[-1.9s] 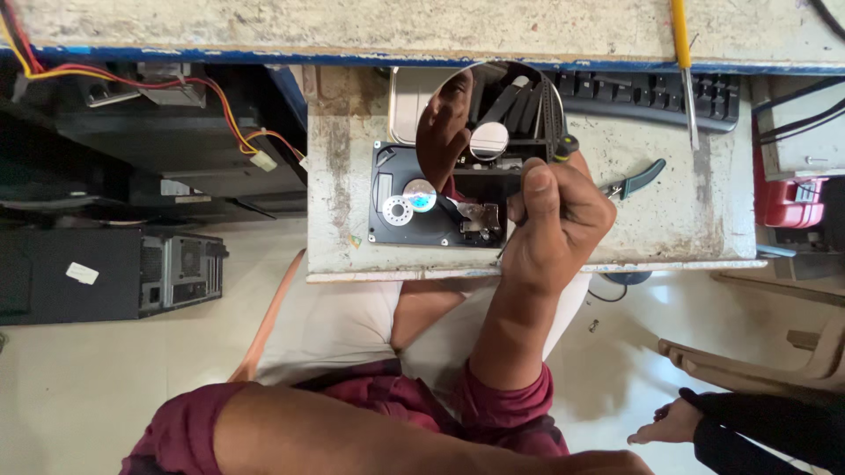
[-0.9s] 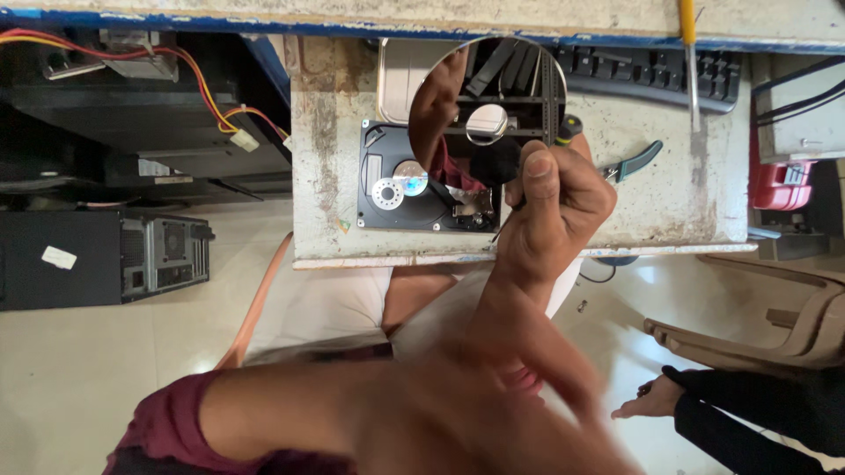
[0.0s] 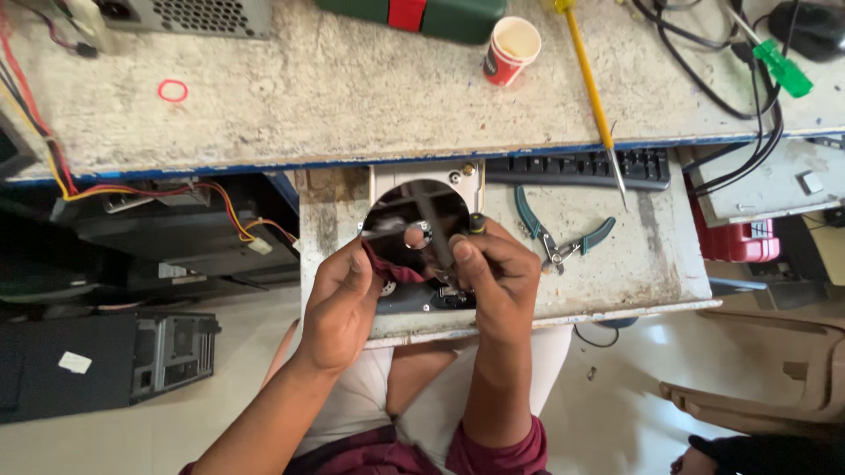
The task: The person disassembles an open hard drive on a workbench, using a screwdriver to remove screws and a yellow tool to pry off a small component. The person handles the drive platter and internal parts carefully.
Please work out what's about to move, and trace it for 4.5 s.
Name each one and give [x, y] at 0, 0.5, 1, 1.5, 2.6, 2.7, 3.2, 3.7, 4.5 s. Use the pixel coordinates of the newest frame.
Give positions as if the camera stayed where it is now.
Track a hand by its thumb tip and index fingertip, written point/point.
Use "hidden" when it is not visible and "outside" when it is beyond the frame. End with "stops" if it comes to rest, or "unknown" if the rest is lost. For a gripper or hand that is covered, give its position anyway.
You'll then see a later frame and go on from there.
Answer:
shiny hard drive platter: [417, 234] [390, 226] [400, 247] [410, 262] [427, 267] [419, 270] [416, 260] [409, 252] [518, 218]
dark green and black screwdriver: [475, 228] [502, 241] [512, 243] [515, 246] [504, 243] [503, 250] [496, 246] [491, 222] [580, 262]
left hand: [355, 252]/[404, 233] [334, 241]/[384, 218] [334, 249]/[385, 237] [416, 313]/[416, 268] [401, 279]/[393, 261] [395, 275]/[386, 265] [391, 267]/[386, 268] [393, 248]/[374, 247] [356, 252]/[348, 230]
right hand: [459, 244]/[450, 251] [519, 234]/[523, 198] [547, 231]/[562, 206] [554, 233]/[562, 206] [460, 271]/[461, 264] [458, 271]/[460, 267] [456, 255]/[466, 262] [439, 248]/[452, 243] [543, 234]/[559, 233]

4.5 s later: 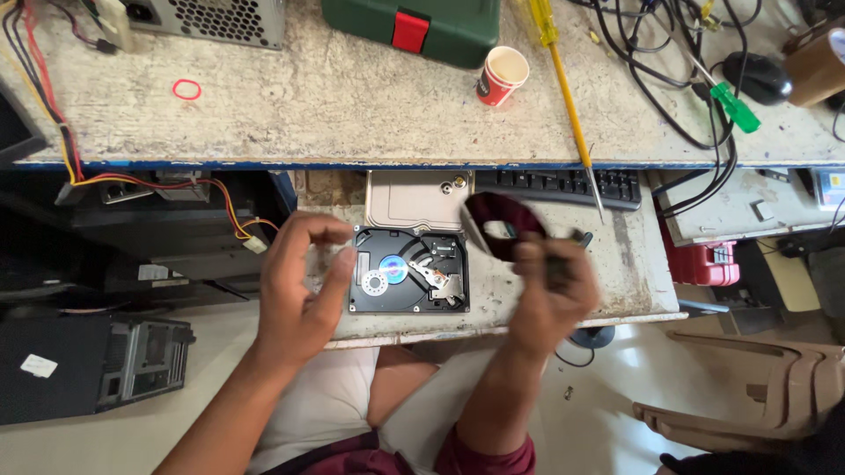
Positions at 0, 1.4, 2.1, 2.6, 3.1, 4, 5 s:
shiny hard drive platter: [503, 227] [573, 252] [584, 253] stops
dark green and black screwdriver: [558, 269] [617, 279] [503, 244] [430, 244] [454, 247] [604, 278] [487, 253]
open black hard drive: [409, 270] [409, 270] [409, 270] [409, 270] [409, 252] [433, 261] [423, 270]
small silver spindle clamp ring: [374, 282] [369, 272] [379, 257] [391, 265] stops
left hand: [354, 256]/[348, 235] [372, 285]/[384, 245] [381, 259]/[389, 232] [346, 248]/[346, 237] [355, 271]/[364, 238] [370, 278]/[381, 241] [380, 281]/[386, 227]
right hand: [526, 243]/[540, 243] [590, 257]/[624, 242] [467, 236]/[476, 216] [389, 284]/[392, 253] [421, 287]/[422, 258] [561, 284]/[592, 239] [478, 252]/[534, 220]

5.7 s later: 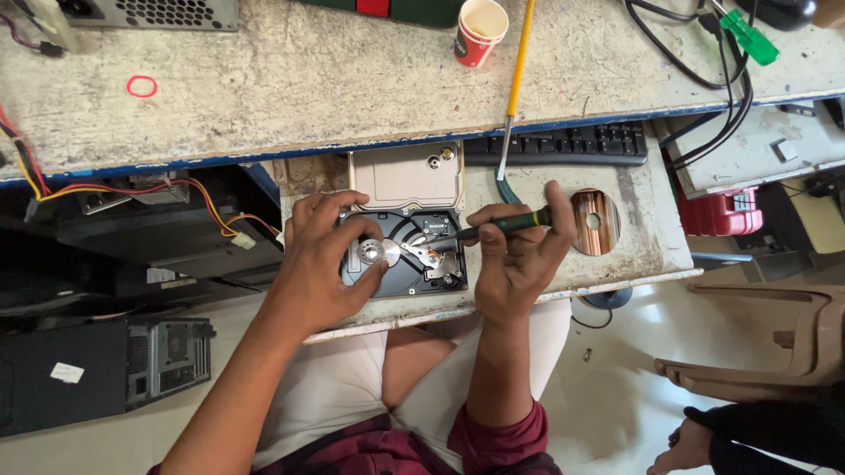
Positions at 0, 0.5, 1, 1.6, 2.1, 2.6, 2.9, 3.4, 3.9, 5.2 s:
dark green and black screwdriver: [491, 227] [536, 247] [488, 241] [478, 252] [474, 250] [482, 250] [473, 251] [467, 252] [473, 246] [511, 218]
small silver spindle clamp ring: [371, 249] [389, 254] [389, 246] [393, 244] stops
left hand: [381, 268]/[374, 234] [389, 265]/[394, 249] [379, 255]/[381, 219] [383, 258]/[384, 233] [383, 266]/[388, 235] [401, 290]/[390, 224] [407, 320]/[401, 227] [405, 315]/[400, 228] [402, 317]/[404, 251] [405, 317]/[406, 259]
right hand: [491, 222]/[552, 188] [530, 257]/[529, 208] [472, 247]/[473, 209] [461, 257]/[460, 222] [460, 260]/[458, 222] [462, 253]/[460, 218] [459, 258]/[454, 222] [453, 264]/[449, 226] [461, 258]/[456, 220] [498, 225]/[502, 192]

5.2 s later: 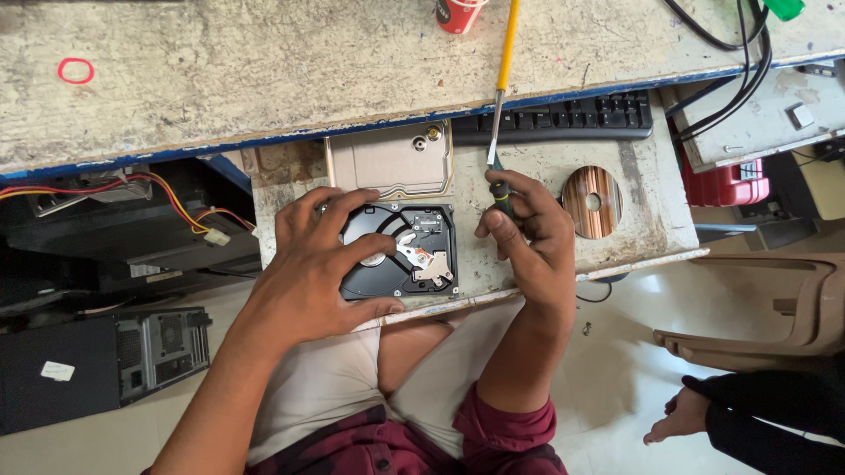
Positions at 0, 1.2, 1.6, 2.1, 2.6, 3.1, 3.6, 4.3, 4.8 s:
dark green and black screwdriver: [503, 205] [500, 203] [500, 203] [498, 205] [512, 207] [495, 239] [469, 239] [474, 235] [476, 236]
left hand: [391, 315]/[390, 253] [395, 318]/[398, 258] [394, 317]/[400, 257] [393, 317]/[397, 260] [391, 315]/[383, 235] [389, 316]/[379, 226] stops
right hand: [488, 213]/[493, 175] [486, 213]/[490, 175] [485, 214]/[489, 177] [484, 215]/[489, 177] [496, 220]/[506, 182] [505, 248]/[516, 203] [465, 249]/[482, 218] [468, 242]/[487, 218] [471, 246]/[491, 220]

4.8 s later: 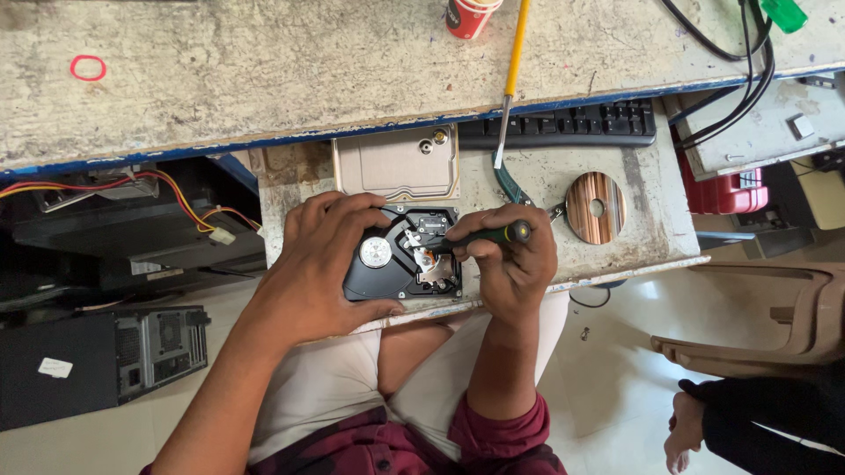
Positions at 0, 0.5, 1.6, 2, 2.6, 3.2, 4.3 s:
right hand: [477, 247]/[496, 221] [474, 252]/[493, 223] [473, 256]/[490, 227] [461, 239]/[488, 225] [475, 253]/[497, 227] [468, 260]/[488, 237] [460, 249]/[486, 236]

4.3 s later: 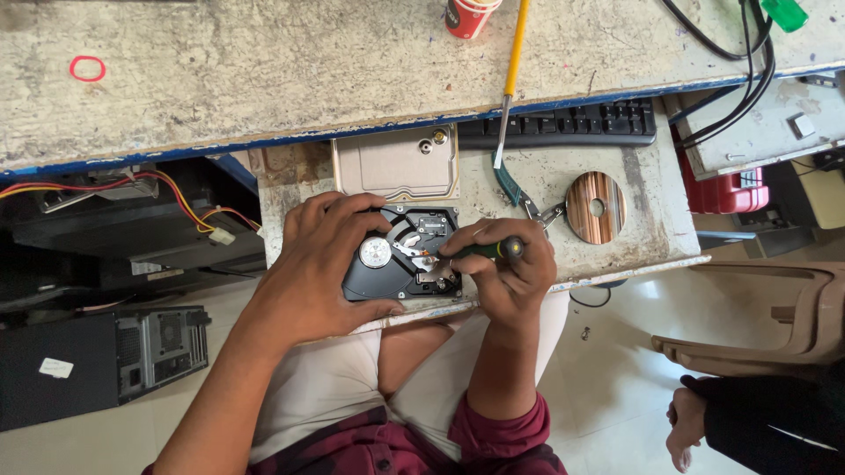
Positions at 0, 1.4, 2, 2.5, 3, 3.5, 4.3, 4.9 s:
dark green and black screwdriver: [478, 252] [479, 248] [507, 232] [524, 211] [493, 223] [475, 220] [446, 201] [444, 216]
left hand: [392, 315]/[385, 228] [391, 316]/[383, 223] [393, 314]/[382, 219] [393, 313]/[380, 220] [390, 314]/[374, 223] [386, 316]/[373, 227] [381, 314]/[368, 230] [383, 283]/[382, 221]
right hand: [460, 249]/[486, 235] [464, 251]/[487, 232] [506, 234]/[523, 216] [544, 200]/[555, 196] [488, 217]/[508, 205] [447, 211]/[508, 163] [436, 196]/[447, 162] [449, 217]/[463, 176]

